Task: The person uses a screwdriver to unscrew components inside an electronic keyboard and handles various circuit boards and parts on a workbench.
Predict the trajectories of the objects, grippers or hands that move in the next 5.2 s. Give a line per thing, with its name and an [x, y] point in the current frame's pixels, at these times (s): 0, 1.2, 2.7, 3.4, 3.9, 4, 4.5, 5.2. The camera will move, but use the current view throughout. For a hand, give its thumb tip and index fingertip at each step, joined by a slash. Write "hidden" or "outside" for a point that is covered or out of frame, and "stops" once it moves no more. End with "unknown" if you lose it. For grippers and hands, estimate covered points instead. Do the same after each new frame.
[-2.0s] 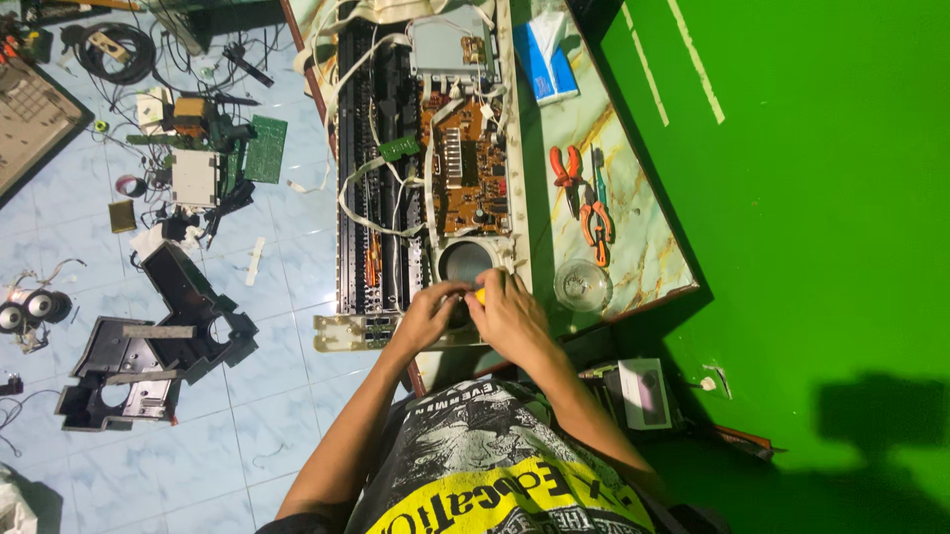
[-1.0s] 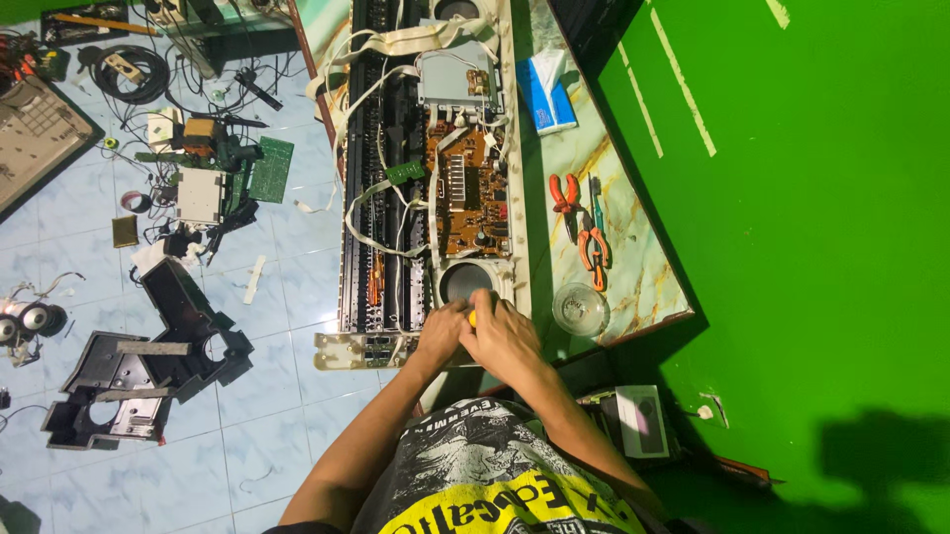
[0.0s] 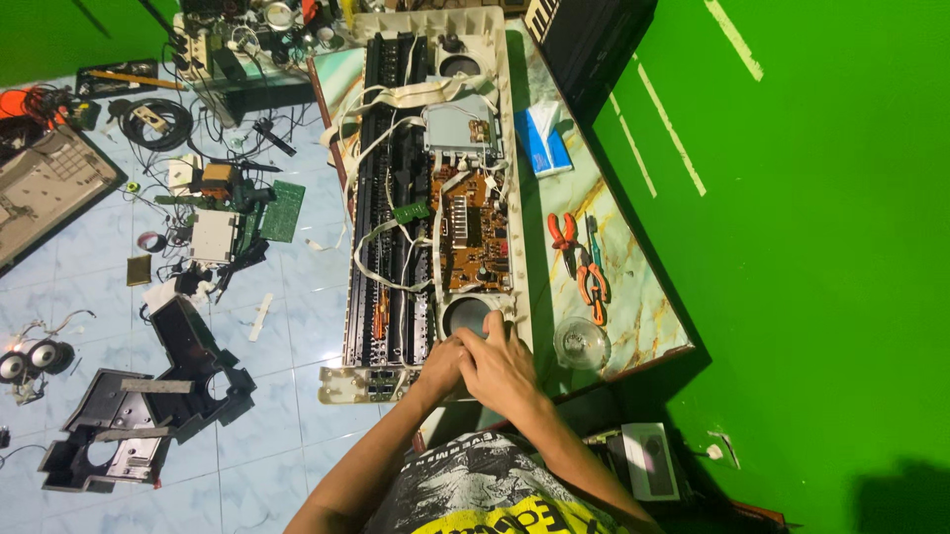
red screwdriver with yellow cap: hidden [470, 335] [490, 327] [494, 331] [488, 333] [490, 331] [497, 329] [510, 331]
right hand: [462, 352]/[459, 332] [461, 352]/[466, 327] [496, 331]/[490, 304] [489, 335]/[487, 314] [483, 338]/[482, 317] [494, 337]/[487, 308] [502, 335]/[503, 303] [524, 335]/[529, 313]

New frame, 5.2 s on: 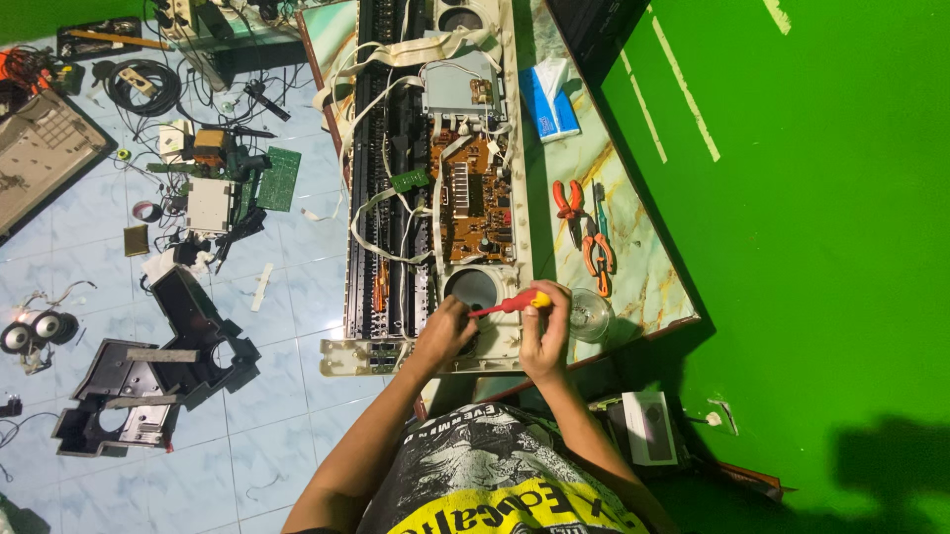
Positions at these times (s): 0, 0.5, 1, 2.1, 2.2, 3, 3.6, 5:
red screwdriver with yellow cap: [517, 303] [498, 292] [481, 278] [441, 321] [441, 321] [441, 321] [441, 321] [477, 303]
clear round dish: [589, 316] [589, 316] [589, 316] hidden hidden [566, 348] [597, 343] [607, 325]
left hand: [472, 323]/[468, 315] [459, 304]/[460, 309] [472, 312]/[471, 312] [530, 314]/[527, 311] [537, 318]/[535, 315] [525, 353]/[530, 335] [554, 349]/[561, 329] [462, 345]/[461, 335]
right hand: [532, 307]/[537, 284] [500, 320]/[511, 314] [490, 331]/[485, 308] [537, 315]/[540, 308] [552, 319]/[553, 315] [569, 353]/[575, 337] [589, 352]/[596, 336] [479, 347]/[475, 327]

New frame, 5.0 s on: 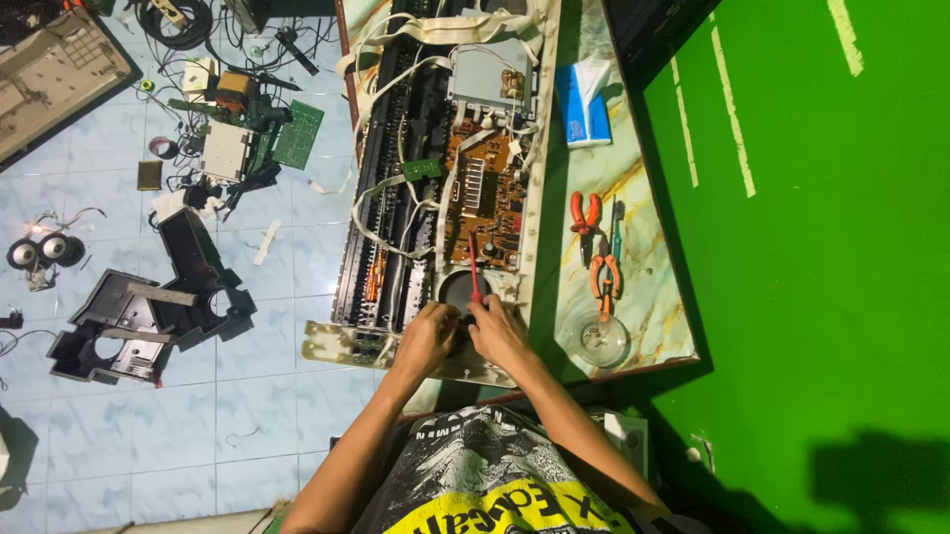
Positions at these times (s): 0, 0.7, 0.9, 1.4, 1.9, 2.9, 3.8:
red screwdriver with yellow cap: [477, 282] [489, 306] [498, 305] [496, 311] [504, 314] [484, 314] [498, 314]
left hand: [454, 324]/[455, 314] [457, 325]/[456, 305] [451, 328]/[455, 316] [454, 347]/[462, 325] [468, 349]/[465, 323] stops
right hand: [472, 327]/[470, 306] [488, 332]/[492, 307] [491, 313]/[504, 287] [487, 316]/[498, 290] [497, 316]/[509, 295] [471, 321]/[476, 300] [493, 321]/[491, 300]

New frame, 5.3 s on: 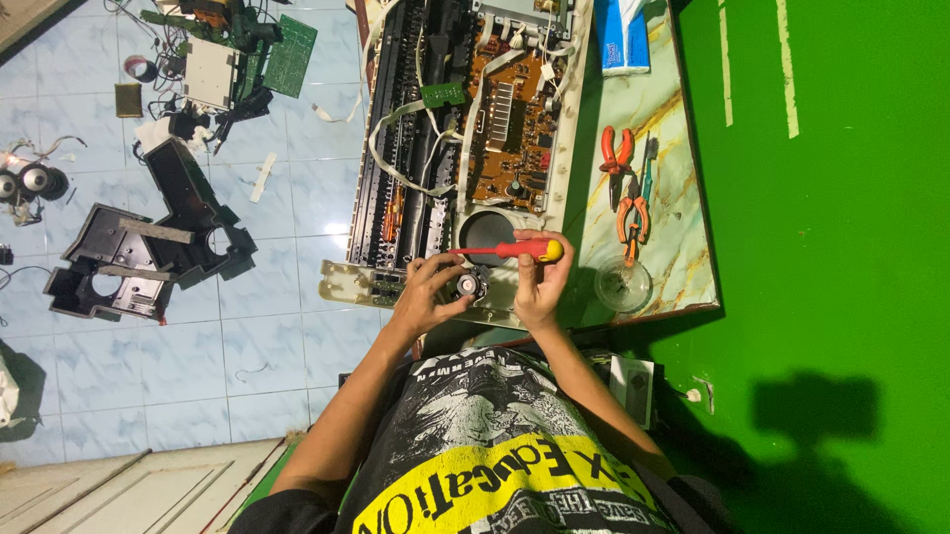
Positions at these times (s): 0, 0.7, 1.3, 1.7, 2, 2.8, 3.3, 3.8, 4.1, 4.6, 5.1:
red screwdriver with yellow cap: [520, 249] [515, 249] [518, 256] [531, 263] [539, 262] [516, 269] [518, 264] [513, 268] [513, 267] [503, 272] [513, 267]
right hand: [525, 254]/[542, 230] [524, 253]/[541, 233] [528, 257]/[545, 237] [540, 264]/[560, 242] [546, 263]/[570, 242] [506, 269]/[524, 249] [507, 263]/[527, 242] [501, 267]/[520, 247] [500, 267]/[519, 247] [489, 274]/[510, 252] [499, 267]/[519, 247]

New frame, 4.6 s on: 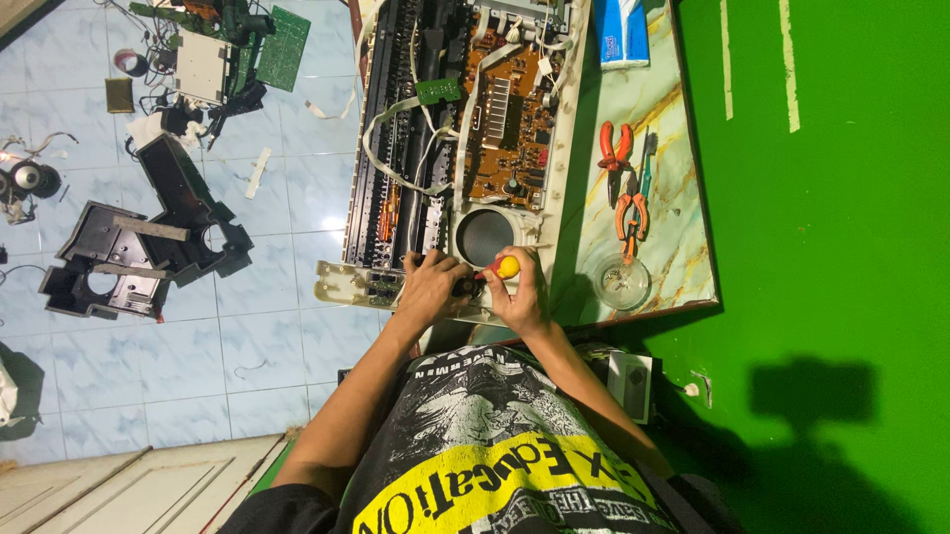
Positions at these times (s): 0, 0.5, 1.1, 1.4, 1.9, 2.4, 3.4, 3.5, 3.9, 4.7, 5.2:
red screwdriver with yellow cap: [500, 268] [511, 263] [503, 260] [498, 260] [481, 267] [488, 273] [491, 260] [490, 263] [487, 265] [480, 272] [483, 272]
left hand: [465, 301]/[467, 273] [466, 300]/[472, 272] [467, 297]/[469, 273] [463, 272]/[469, 260] [470, 281]/[478, 267] [474, 282]/[476, 271] [474, 276]/[471, 265] [476, 277]/[474, 264] [475, 278]/[476, 269] stops
right hand: [486, 271]/[507, 249] [496, 263]/[516, 243] [489, 262]/[510, 240] [485, 267]/[501, 242] [473, 279]/[475, 249] [471, 274]/[487, 249] [478, 259]/[491, 252] [480, 265]/[489, 253] [468, 261]/[496, 251] [470, 281]/[471, 250] [484, 273]/[470, 246]

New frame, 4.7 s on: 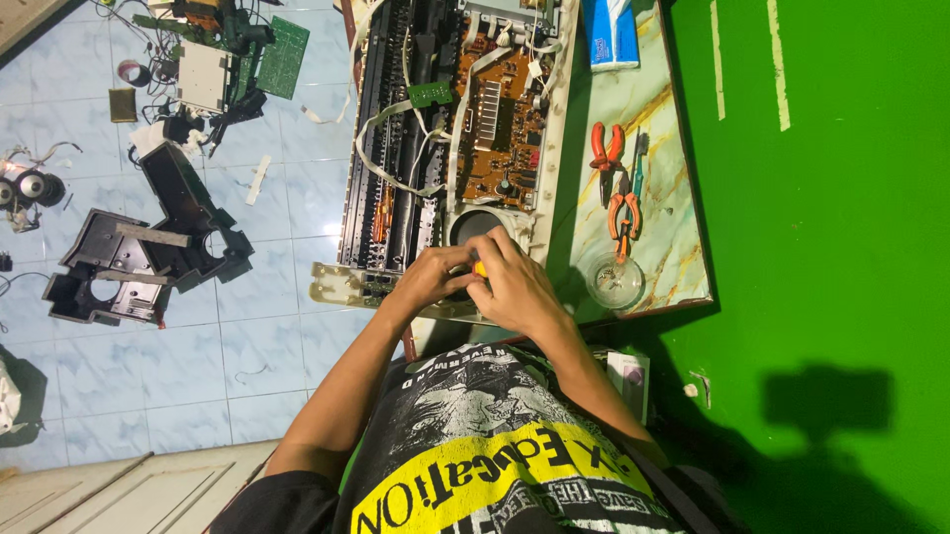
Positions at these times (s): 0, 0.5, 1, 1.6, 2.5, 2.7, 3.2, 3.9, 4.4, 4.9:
red screwdriver with yellow cap: [481, 268] [483, 268] [479, 262] [475, 261] [475, 253] [467, 259] [472, 258] [471, 252] [474, 247] [475, 242]
right hand: [471, 277]/[472, 247] [485, 269]/[470, 243] [470, 273]/[470, 242] [466, 272]/[471, 241] [477, 267]/[468, 231] [463, 277]/[462, 246] [465, 268]/[461, 241] [462, 266]/[462, 236] [462, 258]/[466, 231] [470, 254]/[467, 224]

